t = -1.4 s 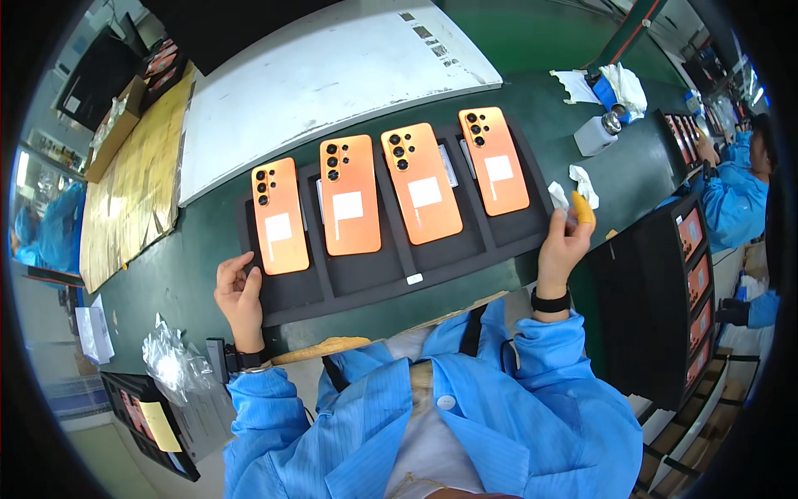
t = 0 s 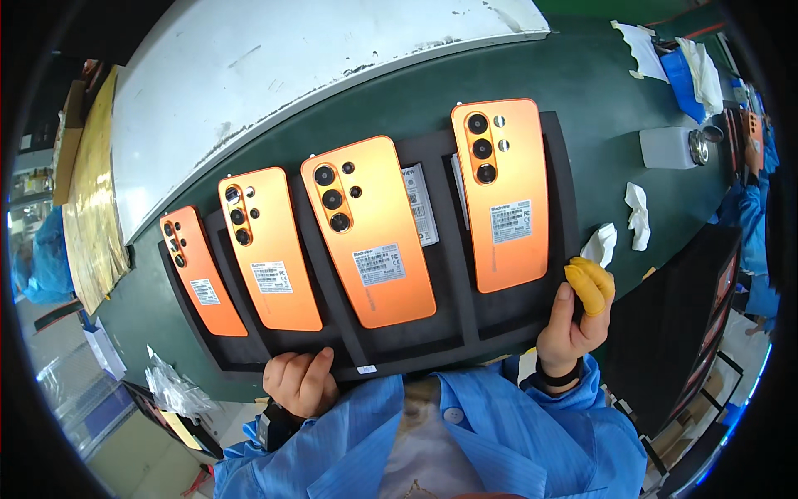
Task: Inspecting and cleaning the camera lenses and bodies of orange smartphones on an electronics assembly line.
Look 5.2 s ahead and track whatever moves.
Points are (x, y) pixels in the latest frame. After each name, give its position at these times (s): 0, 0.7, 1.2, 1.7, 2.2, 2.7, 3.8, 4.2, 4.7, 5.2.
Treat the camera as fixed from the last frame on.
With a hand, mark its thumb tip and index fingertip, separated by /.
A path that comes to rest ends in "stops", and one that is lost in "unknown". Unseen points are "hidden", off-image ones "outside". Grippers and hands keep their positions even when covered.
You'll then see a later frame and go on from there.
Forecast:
white cleaning wipe: (600, 245) (600, 245) (600, 245) (600, 245) (600, 245) (614, 254) (437, 330) (426, 347) (402, 387) (385, 347)
left hand: (316, 362)/(326, 349) (329, 365)/(337, 354) (343, 362)/(350, 353) (310, 344)/(320, 330) (309, 330)/(315, 317) (316, 344)/(317, 331) (354, 351)/(357, 319) (394, 371)/(388, 363) (387, 404)/(417, 377) (374, 354)/(358, 296)
right hand: (567, 284)/(570, 270) (577, 287)/(580, 269) (594, 280)/(596, 261) (566, 264)/(567, 253) (613, 262)/(632, 245) (617, 262)/(617, 236) (480, 338)/(449, 325) (458, 356)/(424, 347) (414, 391)/(399, 344) (399, 368)/(398, 353)

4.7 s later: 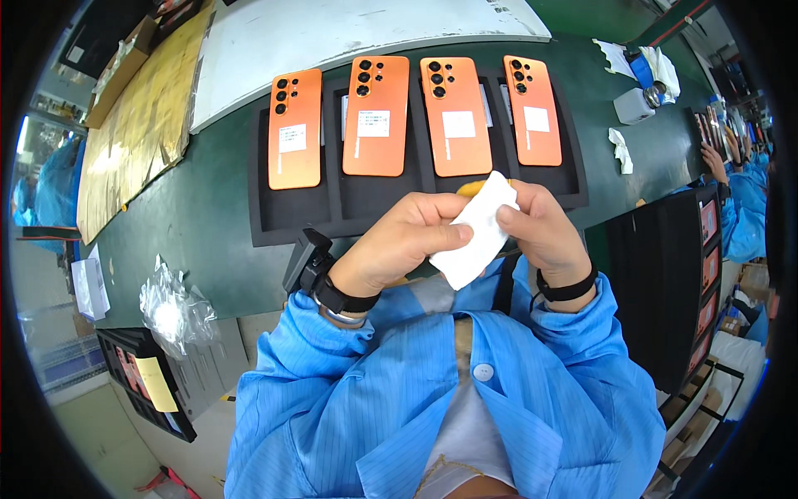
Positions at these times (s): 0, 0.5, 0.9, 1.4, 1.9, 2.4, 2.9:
white cleaning wipe: (475, 232) (455, 208) (465, 207) (427, 217) (639, 115) (652, 99) (652, 98)
left hand: (471, 226)/(490, 214) (451, 202)/(437, 164) (449, 221)/(435, 169) (428, 209)/(425, 175) (454, 222)/(462, 205) (443, 226)/(454, 215) (471, 223)/(477, 211)
right hand: (495, 206)/(475, 184) (472, 212)/(476, 188) (473, 215)/(465, 198) (444, 231)/(450, 217) (639, 130)/(642, 126) (653, 107)/(656, 106) (655, 106)/(659, 105)

